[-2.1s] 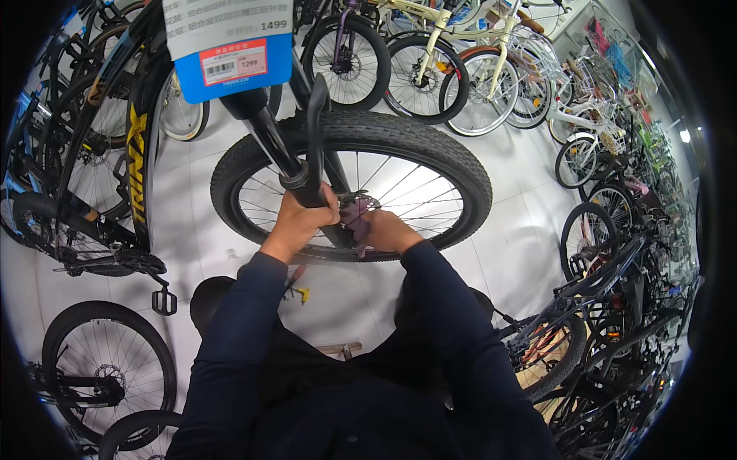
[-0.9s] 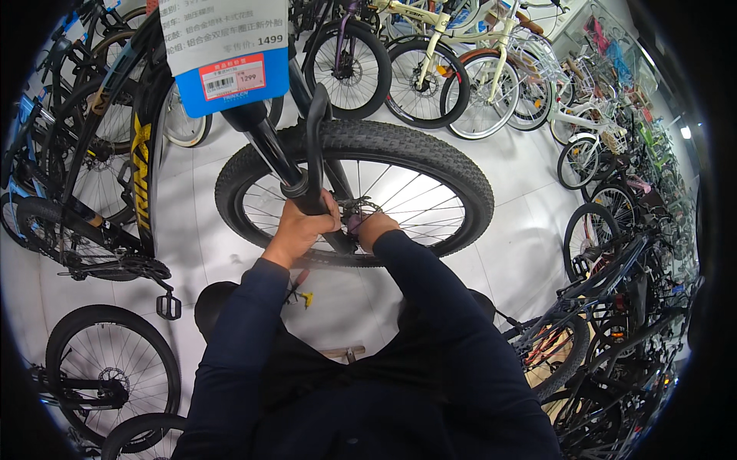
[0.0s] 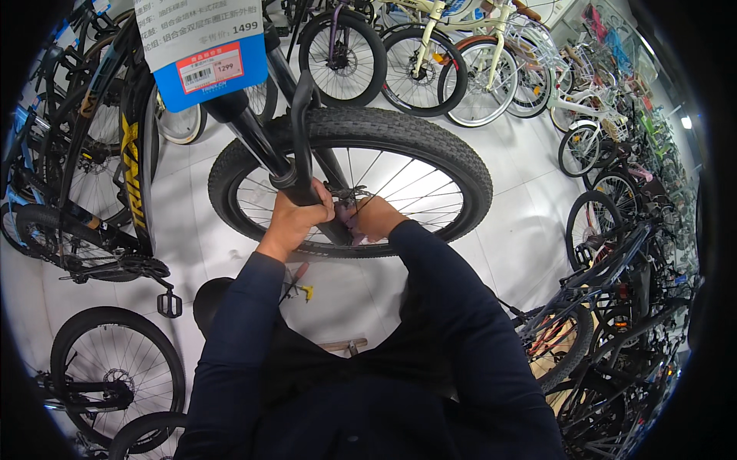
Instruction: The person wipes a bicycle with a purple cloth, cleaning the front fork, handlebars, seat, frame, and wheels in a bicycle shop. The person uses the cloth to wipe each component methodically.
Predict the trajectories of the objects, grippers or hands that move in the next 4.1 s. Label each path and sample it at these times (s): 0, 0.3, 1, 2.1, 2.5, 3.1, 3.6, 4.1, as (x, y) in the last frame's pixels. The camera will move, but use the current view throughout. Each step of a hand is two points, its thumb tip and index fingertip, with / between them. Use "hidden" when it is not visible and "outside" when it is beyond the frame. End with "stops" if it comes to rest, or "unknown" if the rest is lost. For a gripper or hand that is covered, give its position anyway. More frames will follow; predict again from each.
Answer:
purple cloth: (350, 217) (355, 213) (361, 252) (350, 226) (359, 254) (328, 242) (361, 234) (383, 219)
black TRINX mountain bike: (227, 107) (227, 105) (220, 102) (214, 99) (218, 101) stops
right hand: (354, 233)/(350, 227) (371, 222)/(373, 217) (365, 254)/(367, 251) (357, 227)/(353, 217) (365, 268)/(360, 264) (346, 241)/(339, 231) (361, 234)/(358, 230) (403, 209)/(400, 201)

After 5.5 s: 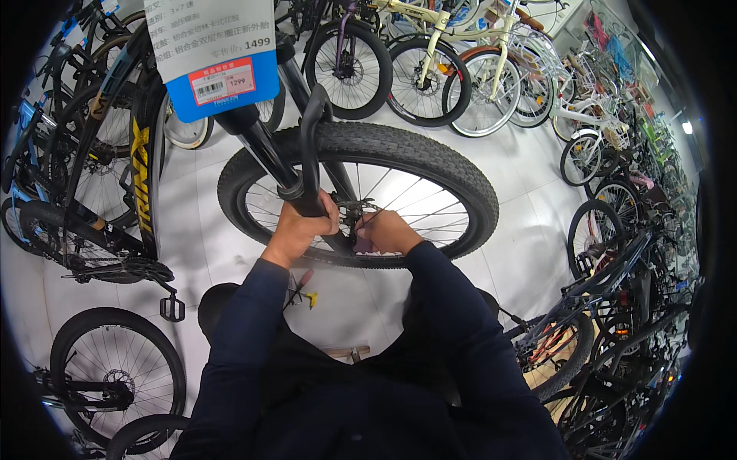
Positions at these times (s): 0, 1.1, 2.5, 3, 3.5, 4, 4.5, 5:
purple cloth: (364, 233) (361, 235) (361, 221) (354, 222) (354, 226) (352, 225) (355, 228) (353, 222)
right hand: (358, 234)/(359, 235) (370, 228)/(371, 225) (368, 232)/(371, 218) (361, 246)/(352, 234) (364, 241)/(361, 237) (360, 237)/(346, 235) (360, 230)/(364, 229) (354, 231)/(342, 225)

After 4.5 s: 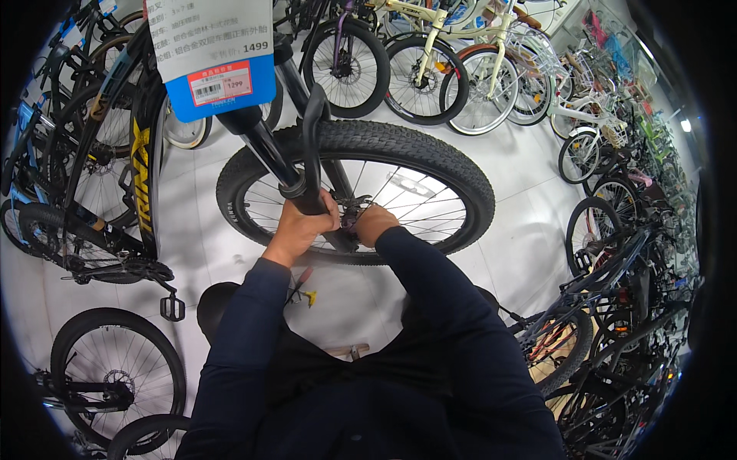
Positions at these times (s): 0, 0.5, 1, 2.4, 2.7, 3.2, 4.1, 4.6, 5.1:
purple cloth: (354, 227) (351, 220) (425, 229) (338, 226) (356, 235) (349, 233) (334, 217) (345, 208) (326, 203)
black TRINX mountain bike: (240, 118) (240, 115) (239, 114) (233, 109) (234, 112) (230, 109) (252, 108) (260, 103) (265, 94)
left hand: (331, 223)/(328, 207) (330, 221)/(327, 205) (333, 221)/(328, 204) (319, 200)/(318, 181) (321, 203)/(321, 190) (320, 203)/(322, 192) (298, 193)/(308, 161) (319, 188)/(320, 161) (322, 189)/(322, 152)
right hand: (359, 229)/(363, 227) (353, 229)/(341, 223) (457, 223)/(456, 206) (339, 206)/(324, 202) (358, 251)/(353, 240) (353, 227)/(345, 216) (331, 206)/(315, 172) (345, 197)/(331, 172) (343, 190)/(325, 151)

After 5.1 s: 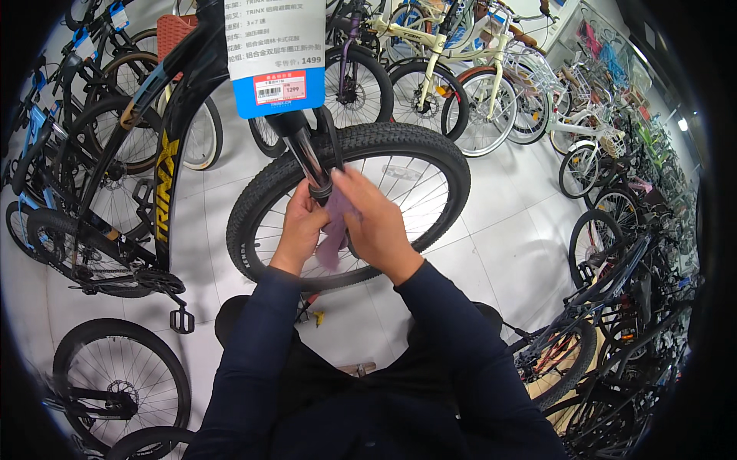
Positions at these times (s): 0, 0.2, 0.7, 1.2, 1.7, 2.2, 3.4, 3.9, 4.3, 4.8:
purple cloth: (336, 221) (349, 222) (332, 150) (383, 217) (344, 130) (341, 146) (523, 260) (301, 205) (301, 168) (302, 166)
black TRINX mountain bike: (280, 120) (282, 117) (290, 108) (271, 92) (265, 86) (275, 91) (288, 87) (280, 88) stops
left hand: (332, 209)/(331, 174) (334, 212)/(335, 176) (341, 203)/(341, 166) (337, 197)/(334, 166) (307, 127)/(309, 110) (299, 158)/(300, 151) (290, 201)/(277, 170) (287, 203)/(293, 189) (314, 127)/(320, 109) (312, 124)/(313, 112)
right hand: (352, 209)/(336, 173) (361, 212)/(351, 183) (357, 137)/(361, 128) (377, 185)/(382, 192) (340, 133)/(326, 113) (345, 169)/(348, 159) (498, 159)/(485, 161) (360, 197)/(365, 177) (329, 177)/(345, 155) (329, 178)/(343, 156)

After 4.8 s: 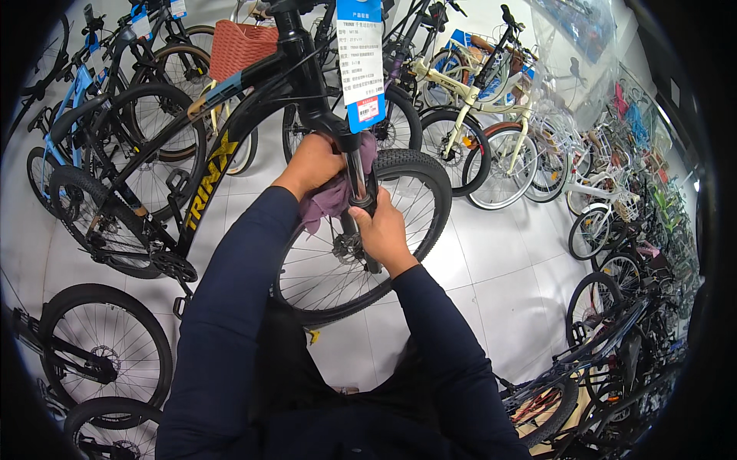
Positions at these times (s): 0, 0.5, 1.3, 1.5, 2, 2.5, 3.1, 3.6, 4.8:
purple cloth: (332, 193) (339, 193) (336, 197) (337, 196) (321, 178) (359, 171) (347, 257) (400, 215) (353, 314)
black TRINX mountain bike: (326, 122) (326, 123) (322, 122) (322, 122) (323, 123) (320, 120) (308, 120) (299, 116) (315, 127)
left hand: (347, 157)/(349, 147) (347, 145)/(337, 145) (337, 197)/(351, 193) (337, 195)/(352, 191) (294, 151)/(297, 138) (340, 170)/(347, 163) (343, 256)/(341, 250) (351, 227)/(350, 214) (361, 245)/(358, 228)
right hand: (353, 209)/(369, 191) (353, 209)/(368, 192) (349, 211)/(370, 193) (350, 211)/(370, 197) (350, 211)/(368, 200) (349, 210)/(365, 194) (353, 265)/(363, 245) (400, 215)/(402, 209) (335, 319)/(334, 323)

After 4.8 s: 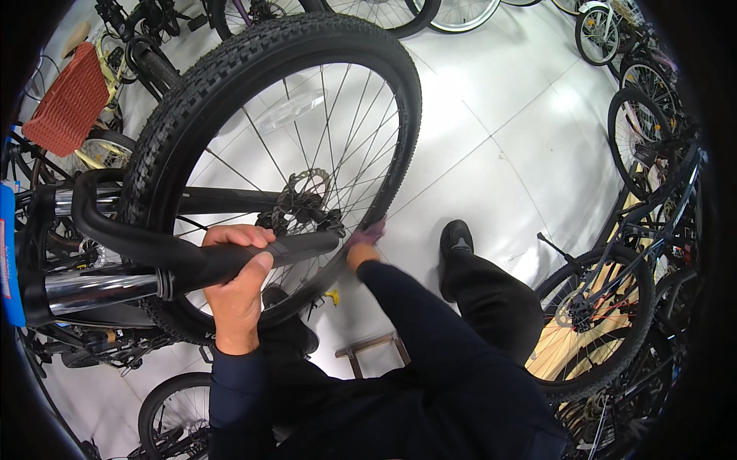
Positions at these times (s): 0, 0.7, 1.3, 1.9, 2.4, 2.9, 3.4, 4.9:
purple cloth: (367, 236) (399, 146) (365, 188) (363, 155) (418, 111) (463, 276) (481, 206) hidden
black TRINX mountain bike: (35, 287) (36, 279) (48, 252) (58, 247) (75, 280) (85, 344) (60, 388) hidden
left hand: (268, 260)/(246, 239) (270, 255)/(248, 235) (276, 239)/(255, 222) (279, 244)/(261, 225) (277, 275)/(261, 252) (261, 272)/(247, 269) (263, 298)/(243, 295) unknown
right hand: (350, 254)/(352, 256) (401, 140)/(400, 140) (353, 206)/(354, 201) (379, 109)/(380, 88) (439, 72)/(416, 58) (499, 247)/(499, 208) (506, 160)/(470, 148) unknown

